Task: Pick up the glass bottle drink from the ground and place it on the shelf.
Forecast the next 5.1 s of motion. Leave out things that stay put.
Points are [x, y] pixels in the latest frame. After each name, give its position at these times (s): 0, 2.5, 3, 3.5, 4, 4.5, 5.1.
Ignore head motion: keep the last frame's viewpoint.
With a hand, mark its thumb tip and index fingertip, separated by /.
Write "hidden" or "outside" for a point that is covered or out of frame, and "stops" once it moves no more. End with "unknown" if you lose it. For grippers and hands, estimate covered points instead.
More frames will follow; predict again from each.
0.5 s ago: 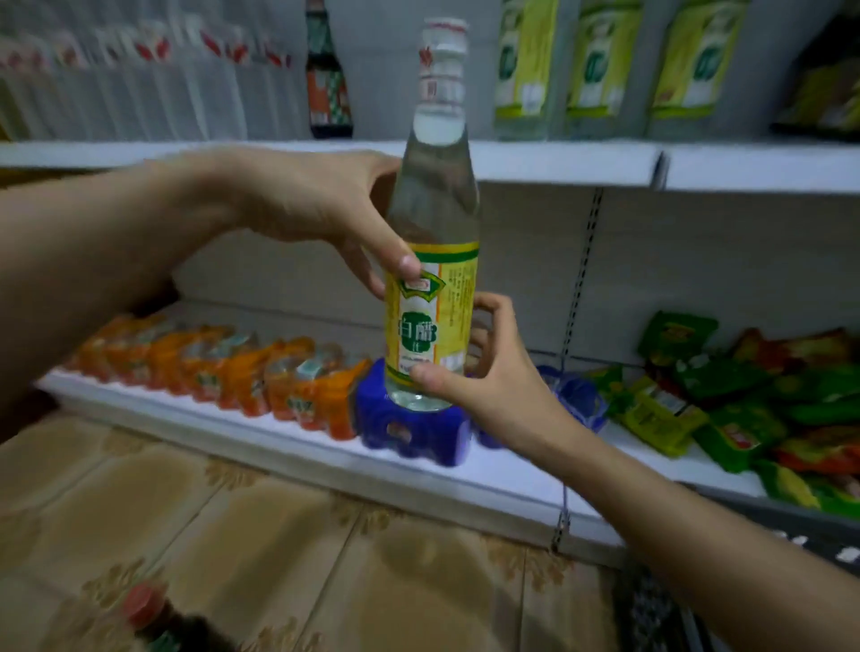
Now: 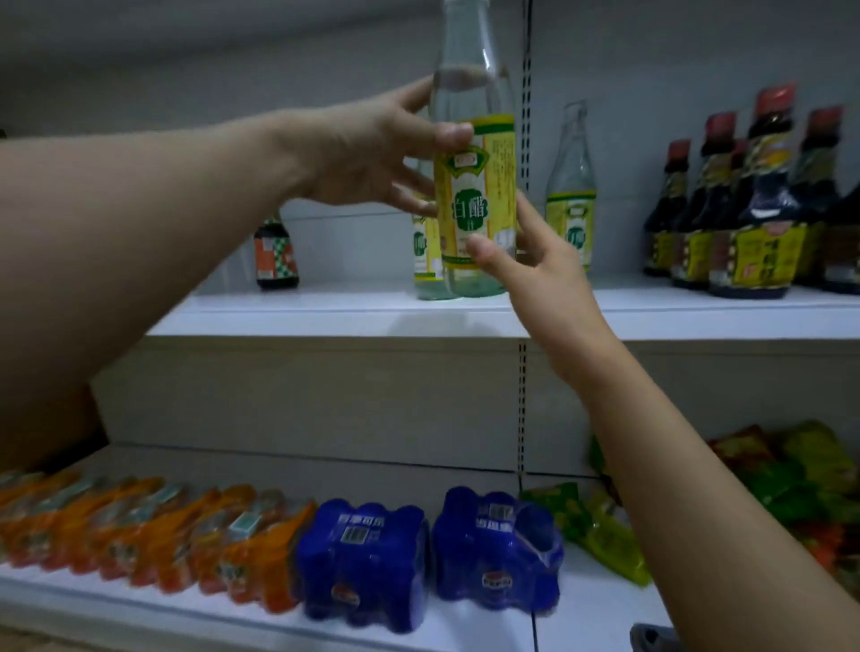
clear white vinegar bottle with yellow label: [474, 155] hidden hidden hidden [496, 219] stops
dark soy sauce bottle with red cap: hidden hidden hidden outside [77, 476] [151, 197] [233, 236]
red-capped light soy sauce bottle with orange label: hidden outside outside outside [112, 448] [266, 191] [311, 239]
right hand: [466, 236]/[489, 183] outside outside outside [60, 309]/[80, 296] [235, 50]/[231, 81] [291, 146]/[294, 154]

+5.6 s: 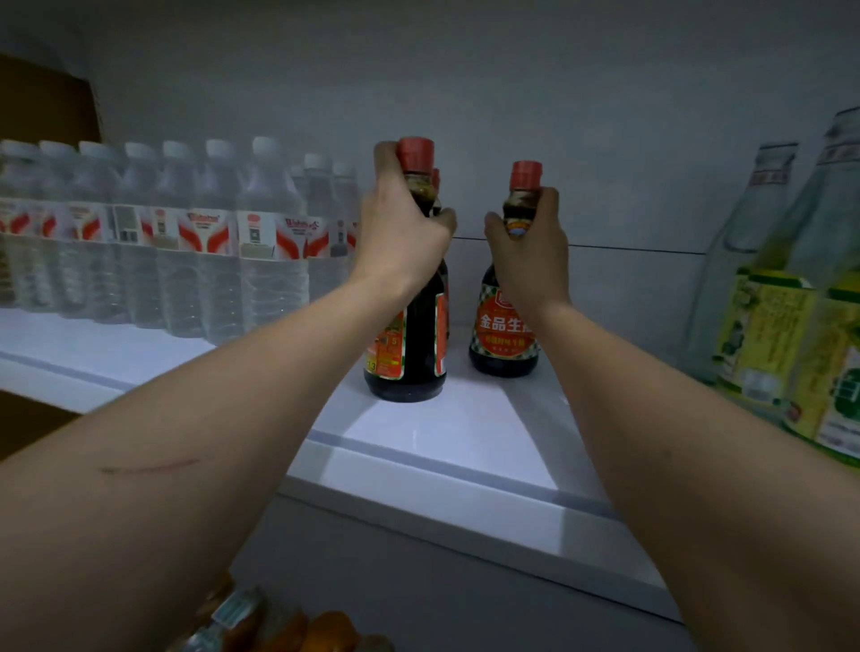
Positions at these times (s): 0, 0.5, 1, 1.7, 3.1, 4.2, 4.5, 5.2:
dark soy sauce bottle with red cap: [408, 289] [394, 286] [398, 290] [392, 277] stops
red-capped light soy sauce bottle with orange label: [511, 285] [499, 279] [496, 286] [499, 259] stops
red-capped soy sauce bottle with 180 neck label: hidden hidden hidden hidden outside outside [415, 333] [500, 308]
left hand: [449, 202]/[414, 158] [422, 216]/[406, 171] [425, 261]/[391, 231] outside outside outside [564, 454]/[437, 255] [566, 331]/[520, 264]
right hand: [495, 212]/[516, 204] [486, 213]/[505, 201] [479, 357]/[505, 329] [495, 366]/[498, 380] outside [152, 627]/outside unknown

